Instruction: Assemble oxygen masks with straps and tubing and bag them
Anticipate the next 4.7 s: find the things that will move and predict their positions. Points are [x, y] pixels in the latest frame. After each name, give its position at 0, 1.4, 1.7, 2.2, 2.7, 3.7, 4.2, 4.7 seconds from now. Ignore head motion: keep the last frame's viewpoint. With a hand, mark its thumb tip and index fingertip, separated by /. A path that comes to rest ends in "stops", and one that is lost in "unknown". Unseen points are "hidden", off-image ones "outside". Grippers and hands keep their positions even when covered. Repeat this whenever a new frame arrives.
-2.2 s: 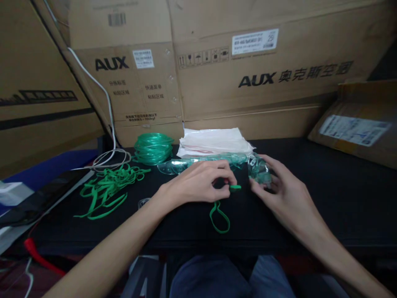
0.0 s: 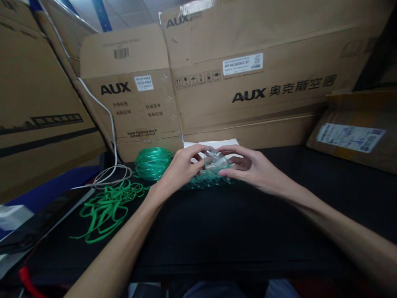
clear green oxygen mask: [216, 161] [216, 182] [216, 181] [217, 186] [215, 178] [227, 165] [232, 166] [231, 168]
metal nose clip: [212, 152] hidden hidden hidden hidden [219, 163] [218, 163] [216, 166]
left hand: [214, 159]/[214, 153] [214, 166]/[225, 166] [219, 167]/[224, 162] [214, 171]/[219, 174] [209, 172]/[219, 160] [221, 164]/[222, 166] [221, 165]/[221, 168] [218, 160]/[220, 165]
right hand: [219, 172]/[215, 153] [215, 187]/[207, 174] [216, 180]/[210, 180] [214, 183]/[205, 185] [214, 184]/[208, 174] [222, 169]/[216, 157] [223, 171]/[216, 157] [223, 174]/[218, 159]

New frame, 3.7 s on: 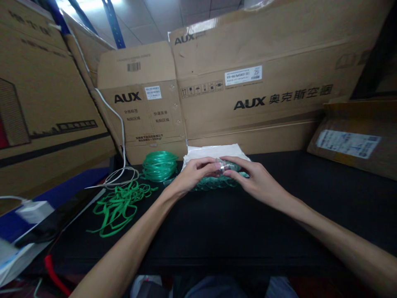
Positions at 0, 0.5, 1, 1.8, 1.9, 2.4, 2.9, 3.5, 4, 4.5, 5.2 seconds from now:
clear green oxygen mask: [229, 168] [234, 169] [233, 170] [236, 170] [237, 169] [235, 169] [234, 169] [228, 170] [232, 170] stops
left hand: [223, 167]/[224, 169] [223, 168]/[223, 170] [221, 163]/[223, 167] [222, 160]/[227, 163] [224, 163]/[230, 164] [228, 168]/[230, 173] [227, 166]/[233, 172] [223, 164]/[229, 172] [225, 166]/[230, 172] [223, 166]/[229, 168] [227, 170]/[229, 168]

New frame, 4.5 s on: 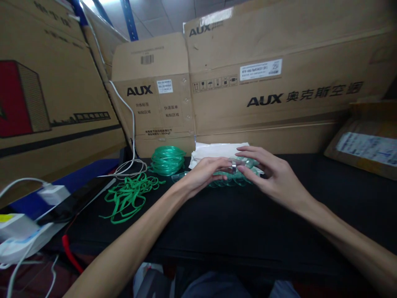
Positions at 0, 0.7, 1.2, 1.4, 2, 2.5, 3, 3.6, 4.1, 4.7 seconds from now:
metal nose clip: [234, 166] [237, 163] [240, 158] [240, 158] [241, 159] [240, 162] [235, 166] [234, 163] [231, 162] hidden
left hand: [236, 163]/[241, 166] [240, 168]/[241, 166] [240, 164]/[239, 166] [243, 166]/[242, 169] [244, 167]/[244, 168] [243, 170]/[236, 160] [241, 180]/[243, 163] [237, 171]/[233, 160] [235, 172]/[237, 158] [238, 171]/[227, 164]
right hand: [242, 167]/[236, 157] [241, 167]/[234, 158] [245, 163]/[238, 155] [245, 164]/[237, 157] [247, 165]/[234, 159] [243, 167]/[233, 169] [240, 166]/[231, 171] [240, 169]/[228, 162] [240, 165]/[236, 171] [239, 166]/[237, 174]

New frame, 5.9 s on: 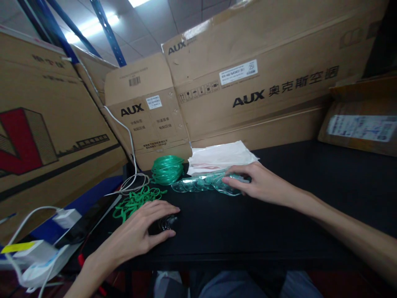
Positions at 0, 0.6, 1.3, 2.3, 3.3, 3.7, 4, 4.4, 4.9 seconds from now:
clear green oxygen mask: [230, 184] [246, 154] [252, 167] [249, 174] [250, 177] [249, 177] [250, 176] [249, 177] [248, 179]
nested row of clear green masks: [203, 184] [203, 184] [207, 179] [212, 180] stops
left hand: [173, 233]/[180, 212] [197, 207]/[202, 197] [243, 177]/[244, 171] [242, 179]/[242, 172] [241, 180]/[241, 174] [240, 178]/[241, 173] stops
right hand: [223, 180]/[227, 187] [245, 152]/[241, 152] [253, 165]/[246, 163] [256, 178]/[242, 167] [259, 183]/[242, 171] [258, 178]/[243, 170] [257, 173]/[244, 169] [255, 175]/[243, 172] [249, 175]/[240, 170]

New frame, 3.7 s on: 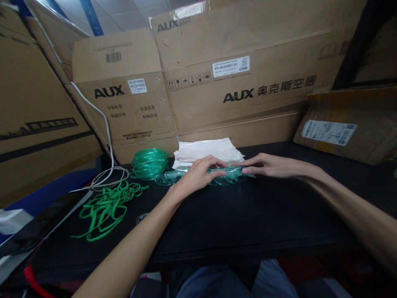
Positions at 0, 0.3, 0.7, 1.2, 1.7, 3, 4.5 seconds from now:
clear green oxygen mask: [235, 173] [236, 172] [235, 173] [234, 175] [230, 175] [223, 176] [223, 176]
left hand: [227, 174]/[228, 168] [226, 175]/[228, 169] [226, 174]/[229, 169] [226, 172]/[228, 167] [176, 159]/[178, 160] [172, 169]/[175, 172] [173, 175]/[174, 176]
right hand: [243, 174]/[229, 166] [243, 169]/[230, 165] [241, 171]/[229, 168] [235, 171]/[226, 166] [222, 177]/[213, 164] [218, 181]/[209, 167] [218, 180]/[209, 166]

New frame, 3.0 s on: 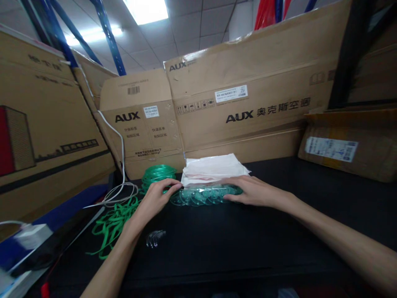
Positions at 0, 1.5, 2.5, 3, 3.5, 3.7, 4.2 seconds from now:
clear green oxygen mask: [230, 194] [230, 194] [231, 193] [236, 206] [179, 206] [181, 205] [183, 206]
nested row of clear green masks: [200, 196] [201, 196] [209, 194] [201, 195] [200, 191] [189, 191] [193, 194]
left hand: [182, 186]/[183, 188] [182, 192]/[182, 193] [214, 190]/[216, 185] [212, 189]/[215, 184] [175, 176]/[176, 182] [174, 184]/[174, 192] [179, 192]/[181, 193]
right hand: [225, 198]/[216, 183] [225, 197]/[216, 183] [225, 197]/[214, 183] [235, 211]/[228, 195] [178, 224]/[176, 200] [184, 220]/[179, 193] [196, 216]/[191, 195]

